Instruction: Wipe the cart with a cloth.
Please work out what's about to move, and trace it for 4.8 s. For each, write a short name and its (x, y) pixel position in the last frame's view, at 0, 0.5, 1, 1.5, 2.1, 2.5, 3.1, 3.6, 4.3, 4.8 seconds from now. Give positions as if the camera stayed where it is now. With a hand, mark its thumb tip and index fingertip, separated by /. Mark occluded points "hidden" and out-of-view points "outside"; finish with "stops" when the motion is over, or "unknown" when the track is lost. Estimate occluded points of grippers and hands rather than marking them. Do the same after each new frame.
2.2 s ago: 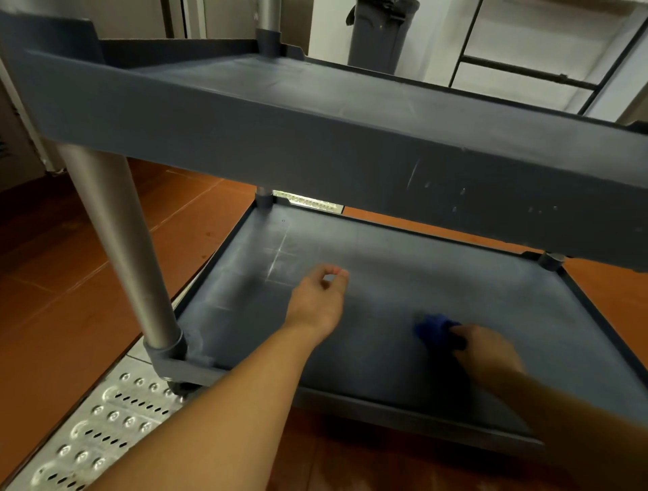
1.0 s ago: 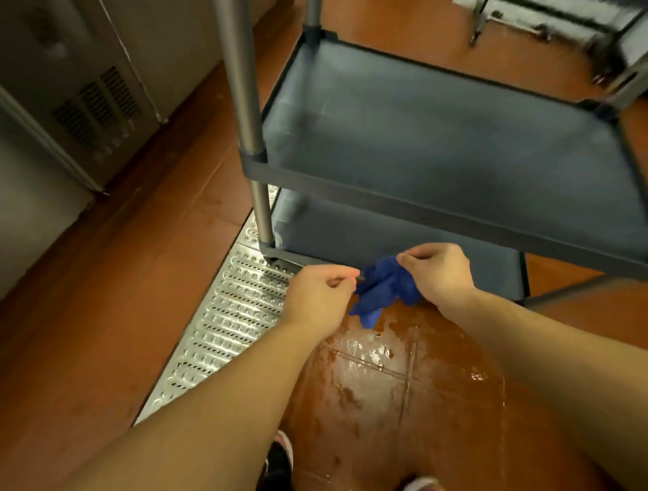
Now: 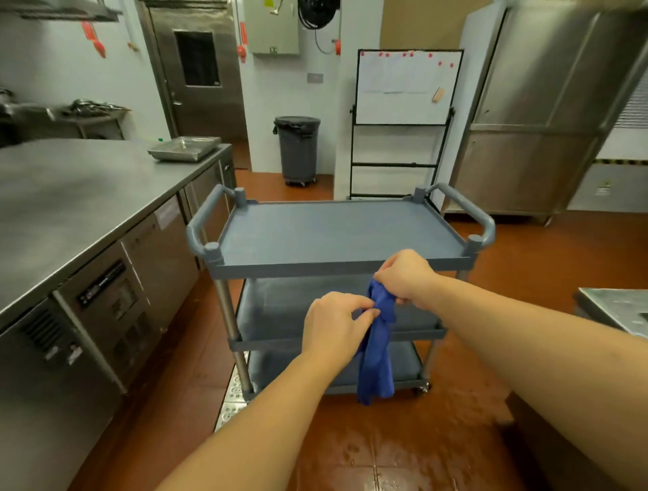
blue cloth: (377, 342) (358, 358) (369, 336) (423, 342) (596, 403) outside outside outside outside hidden
left hand: (376, 304)/(376, 298) (374, 267)/(370, 276) (376, 253)/(372, 253) (459, 264)/(463, 256) outside outside outside outside outside outside
right hand: (385, 278)/(381, 285) (402, 268)/(395, 263) (385, 261)/(384, 267) (469, 257)/(457, 260) outside outside outside outside unknown

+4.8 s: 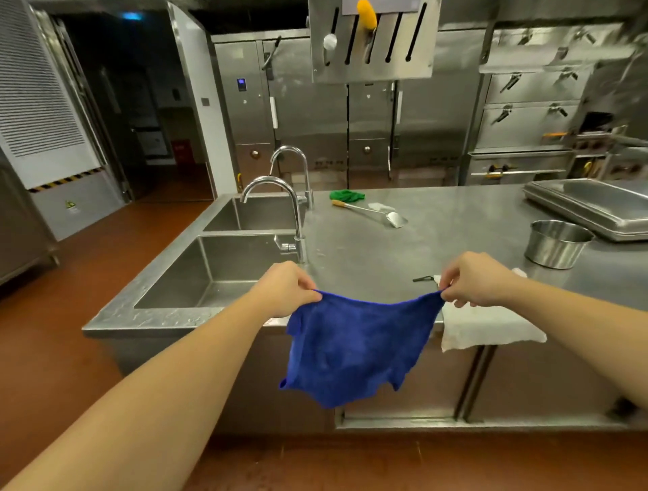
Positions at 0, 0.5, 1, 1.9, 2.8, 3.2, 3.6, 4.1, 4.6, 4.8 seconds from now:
blue cloth: (356, 344) (393, 341) (376, 332) (360, 312) (360, 325) stops
left hand: (316, 294)/(311, 302) (342, 310)/(347, 309) (327, 293)/(328, 294) (317, 276)/(324, 277) (313, 279)/(318, 278) (326, 298)/(325, 293) (323, 324)/(327, 299) (319, 321)/(322, 302) (338, 303)/(324, 292) (339, 304)/(324, 293)
right hand: (450, 295)/(445, 299) (466, 296)/(464, 298) (445, 292)/(445, 294) (410, 276)/(409, 274) (389, 284)/(387, 281) (373, 310)/(377, 298) (393, 325)/(394, 301) (402, 324)/(403, 309) (375, 297)/(389, 287) (380, 300)/(392, 292)

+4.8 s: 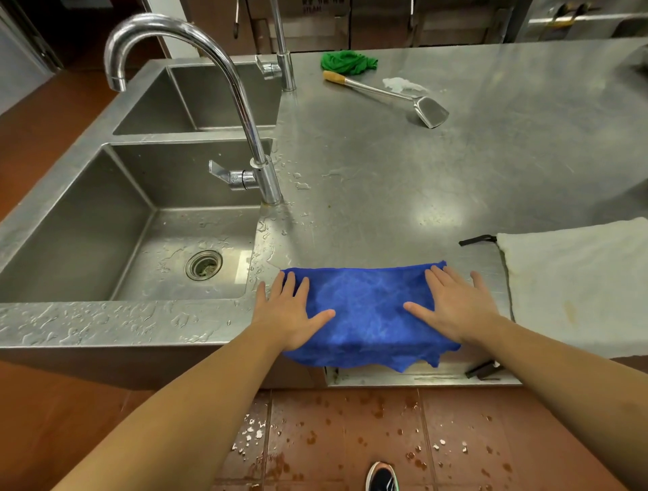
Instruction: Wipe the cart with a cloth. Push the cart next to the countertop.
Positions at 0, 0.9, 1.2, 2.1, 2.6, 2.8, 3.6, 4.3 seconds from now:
left hand: (331, 308)/(305, 274) (343, 303)/(328, 265) (342, 292)/(324, 257) (290, 293)/(290, 278) (253, 380)/(262, 364) (213, 457)/(224, 423) unknown
right hand: (406, 300)/(425, 272) (399, 297)/(419, 265) (362, 291)/(382, 278) (380, 289)/(366, 305) (380, 353)/(366, 355) (366, 391)/(351, 392) unknown

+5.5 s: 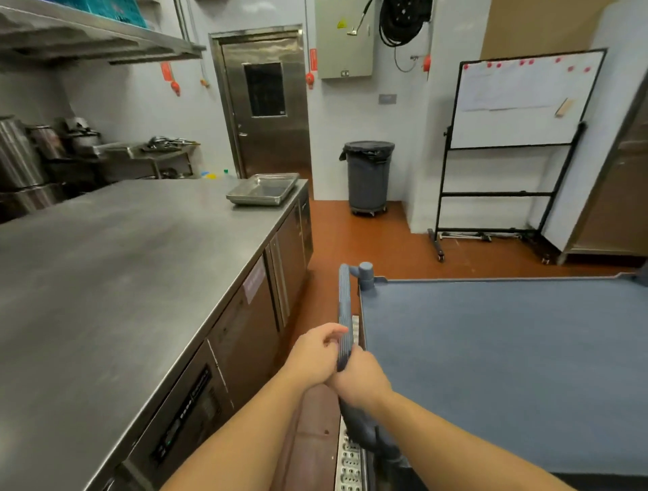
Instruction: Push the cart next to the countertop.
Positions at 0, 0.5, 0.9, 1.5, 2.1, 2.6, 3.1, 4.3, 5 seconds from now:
gray three-shelf cart: (496, 370) (507, 367) (510, 364) (503, 378) (496, 440) (454, 490) outside (275, 389) (305, 291)
left hand: (333, 338)/(349, 325) (336, 330)/(357, 311) (334, 321)/(354, 306) (329, 367)/(348, 341) outside outside outside outside (245, 358)/(233, 343)
right hand: (321, 371)/(336, 362) (335, 370)/(344, 352) (334, 364)/(340, 347) (339, 421)/(348, 389) outside outside outside outside (289, 334)/(312, 354)

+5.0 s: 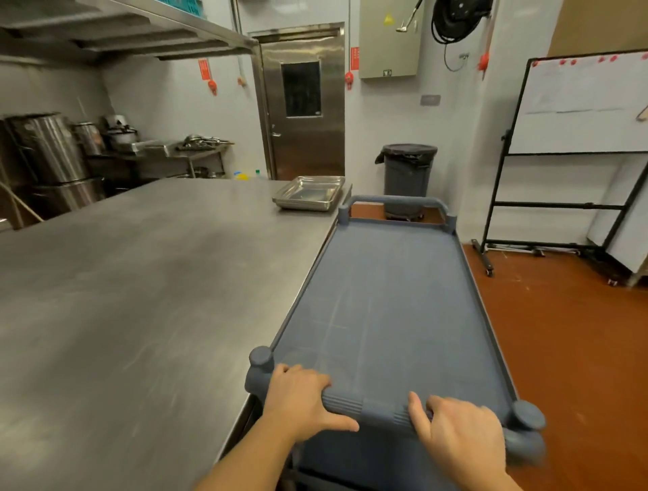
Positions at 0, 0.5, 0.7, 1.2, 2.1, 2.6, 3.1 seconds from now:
gray three-shelf cart: (390, 319) (389, 258) (383, 242) (379, 221) (384, 201) stops
left hand: (365, 424)/(332, 392) (380, 321)/(351, 316) (373, 297)/(345, 293) (377, 264)/(354, 264) (382, 236)/(362, 239) (379, 235)/(363, 237) (380, 234)/(364, 225)
right hand: (413, 391)/(447, 422) (414, 306)/(437, 324) (403, 281)/(422, 297) (404, 251)/(421, 264) (401, 228)/(413, 240) (399, 227)/(409, 240) (402, 225)/(404, 234)

